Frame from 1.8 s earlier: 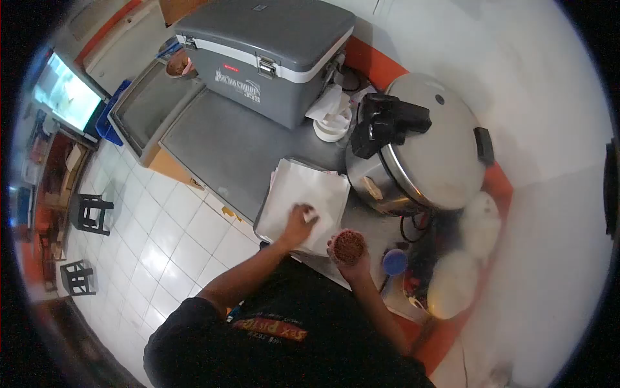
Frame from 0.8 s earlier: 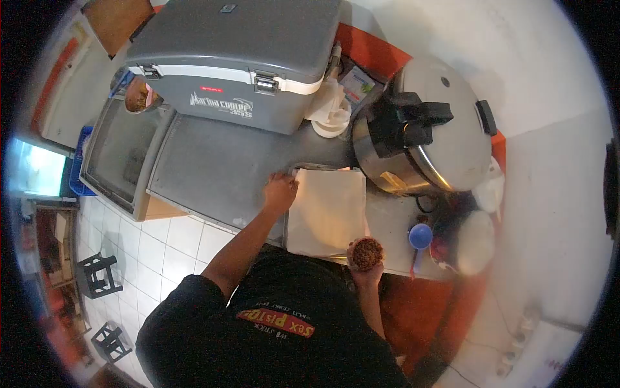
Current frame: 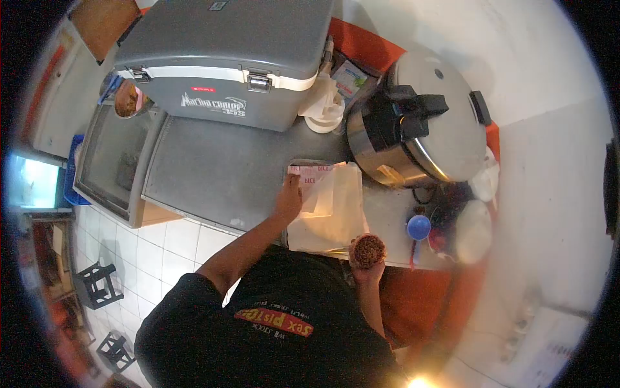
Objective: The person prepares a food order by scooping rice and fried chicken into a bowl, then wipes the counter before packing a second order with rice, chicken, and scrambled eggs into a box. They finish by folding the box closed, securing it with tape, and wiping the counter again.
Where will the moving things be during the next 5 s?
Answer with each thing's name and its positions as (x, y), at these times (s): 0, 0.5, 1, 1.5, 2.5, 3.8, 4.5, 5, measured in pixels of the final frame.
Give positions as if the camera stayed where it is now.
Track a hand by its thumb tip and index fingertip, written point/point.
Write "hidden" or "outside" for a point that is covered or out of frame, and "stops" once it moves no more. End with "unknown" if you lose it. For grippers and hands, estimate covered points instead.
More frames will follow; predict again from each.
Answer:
small red rice bowl: (367, 251) (367, 255) (369, 257) (372, 256) (373, 253) (398, 257) (319, 211) (342, 211)
portion of brown rice: (367, 251) (371, 257) (376, 260) (385, 260) (392, 256) (416, 260) (373, 237) (339, 219)
printed rice wrapping paper: (310, 177) (307, 176) (311, 176) (320, 177) (372, 182) (337, 212) (324, 214) (324, 215)
stack of white paper sheets: (327, 208) (329, 207) (331, 208) (328, 207) (321, 195) stops
left hand: (302, 186)/(298, 175) (307, 188)/(307, 174) (313, 189)/(313, 178) (311, 178)/(306, 172) (351, 187)/(348, 177) (319, 182)/(319, 179) (308, 180)/(303, 176) (313, 177)/(313, 164)
right hand: (380, 244)/(372, 235) (383, 249)/(373, 239) (387, 250)/(376, 241) (390, 251)/(382, 242) (391, 249)/(384, 239) (412, 252)/(408, 241) (317, 218)/(326, 201) (337, 216)/(356, 200)

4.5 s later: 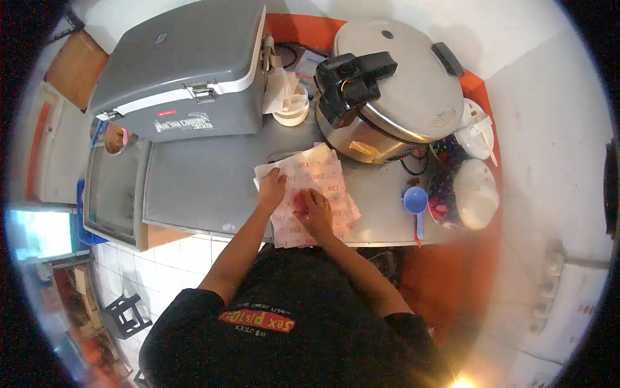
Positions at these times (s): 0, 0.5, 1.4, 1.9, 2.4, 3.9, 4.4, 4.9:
small red rice bowl: (303, 202) (325, 198) (379, 191) stops
portion of brown rice: (342, 216) (304, 203) (304, 203) (304, 203) hidden hidden hidden hidden
printed rice wrapping paper: (308, 204) (309, 205) (304, 216) (305, 219) (305, 207) (305, 204) (304, 198) (284, 207)
left hand: (285, 173)/(280, 170) (289, 169)/(286, 157) (278, 192)/(280, 185) (288, 211)/(285, 213) (298, 198)/(298, 193) (288, 205)/(297, 198) (299, 191)/(297, 190) (296, 213)/(301, 200)
right hand: (299, 208)/(304, 190) (317, 203)/(334, 182) (320, 219)/(314, 196) (325, 222)/(318, 200) (318, 217)/(316, 204) (328, 212)/(329, 203) (323, 192)/(328, 187) (305, 201)/(322, 189)

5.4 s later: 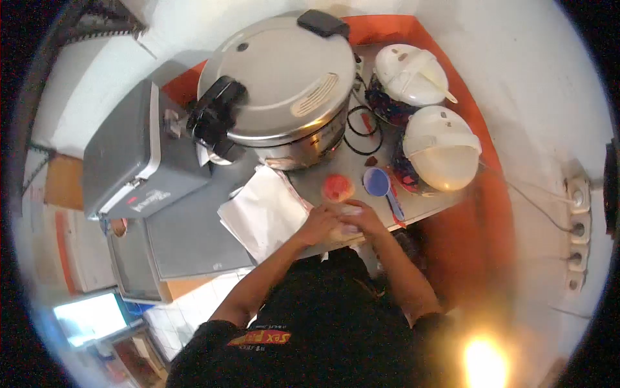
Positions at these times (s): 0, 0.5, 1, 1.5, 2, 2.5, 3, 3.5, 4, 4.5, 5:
small red rice bowl: (337, 188) (315, 195) hidden hidden hidden hidden hidden hidden hidden hidden (267, 284)
printed rice wrapping paper: (346, 219) (372, 264) (309, 352) outside outside stops
left hand: (331, 221)/(336, 216) (321, 213)/(326, 195) (281, 248)/(294, 232) outside outside/(355, 383) outside outside outside outside outside outside
right hand: (341, 216)/(346, 200) (375, 270)/(388, 265) (310, 369)/(316, 361) outside outside outside outside outside outside outside outside

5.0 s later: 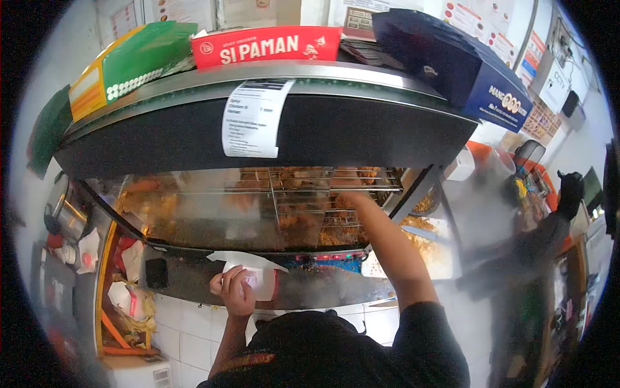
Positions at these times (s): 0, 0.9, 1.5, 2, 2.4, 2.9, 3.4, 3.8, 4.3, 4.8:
printed rice wrapping paper: (248, 280) (248, 280) (248, 280) (248, 280) (248, 280) (248, 280) (248, 277) (250, 280) (252, 283) (303, 302)
red and white takeaway box: (250, 277) (256, 277) (258, 275) (254, 274) (253, 274) (253, 275) (255, 274) (254, 276) (261, 280) (307, 293)
clear plastic food bag: (329, 248) (301, 287) (279, 283) (373, 285) (409, 244) hidden hidden hidden hidden hidden
piece of fried chicken: hidden (297, 280) (267, 278) (267, 278) (267, 278) (267, 278) (268, 275) (270, 277) (272, 283) (326, 302)
white order receipt: (255, 118) (255, 118) (255, 118) (255, 118) (255, 118) (255, 118) (255, 118) (255, 118) (254, 119) (485, 273)
left hand: (244, 281)/(245, 272) (228, 285)/(226, 276) (239, 294)/(236, 281) (254, 288)/(252, 279) (261, 288)/(258, 283) (264, 291)/(263, 286) (232, 283)/(225, 276) (235, 291)/(245, 284) (234, 293)/(244, 287) (287, 313)/(299, 298)
right hand: (330, 157)/(331, 147) (305, 283)/(303, 268) (289, 283)/(288, 281) (383, 286)/(384, 285) (415, 245)/(417, 237) (327, 287)/(326, 284) (269, 279)/(279, 271) (273, 273)/(280, 271) (249, 158)/(277, 136) (493, 281)/(501, 261)

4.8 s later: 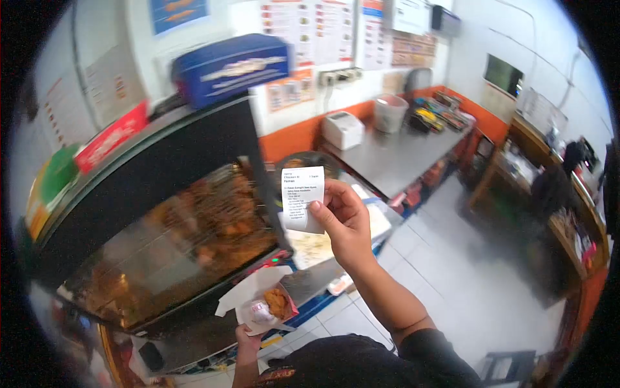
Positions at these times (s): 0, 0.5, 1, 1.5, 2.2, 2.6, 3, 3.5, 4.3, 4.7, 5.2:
printed rice wrapping paper: (259, 310) (365, 248) (420, 178) (434, 147) (421, 136) stops
red and white takeaway box: (263, 304) (371, 241) (422, 176) (434, 145) (421, 135) stops
piece of fried chicken: (277, 302) (383, 242) (430, 178) (438, 145) (426, 134) stops
white order receipt: (303, 199) (468, 173) (465, 189) (462, 170) (437, 145) stops
small packet of greens: hidden hidden hidden hidden hidden hidden hidden (396, 87) (427, 139) stops
orange and dark sauce packets: hidden hidden hidden hidden hidden hidden hidden (438, 103) (445, 102) (424, 132) (420, 133)
left hand: (249, 324)/(255, 309) (356, 255)/(359, 245) (416, 181)/(418, 180) (435, 149)/(431, 149) (422, 139)/(418, 140) (412, 113)/(408, 112) (379, 98)/(375, 98) (400, 87)/(397, 87) (428, 128)/(425, 126) (430, 129)/(427, 127) (431, 132)/(425, 128)
right hand: (314, 200)/(317, 181) (474, 173)/(474, 166) (468, 187)/(469, 185) (462, 167)/(463, 164) (437, 142)/(437, 140) (440, 136)/(438, 136) (450, 111)/(448, 111) (441, 102)/(439, 100) (445, 100)/(444, 100) (434, 111)/(432, 112) (439, 119)/(438, 119)

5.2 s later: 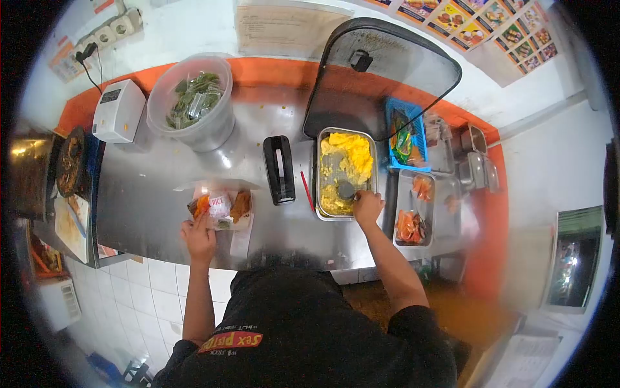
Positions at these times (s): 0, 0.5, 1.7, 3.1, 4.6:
small gray serving scoop: (346, 190) (347, 142) (338, 161) (259, 173) (321, 188)
left hand: (209, 229)/(207, 211) (308, 218)/(306, 202) (321, 204)/(316, 185) (173, 212)/(170, 203) (186, 209)/(184, 206)
right hand: (360, 198)/(359, 195) (351, 154)/(350, 150) (338, 164)/(338, 167) (270, 194)/(273, 188) (230, 200)/(233, 191)

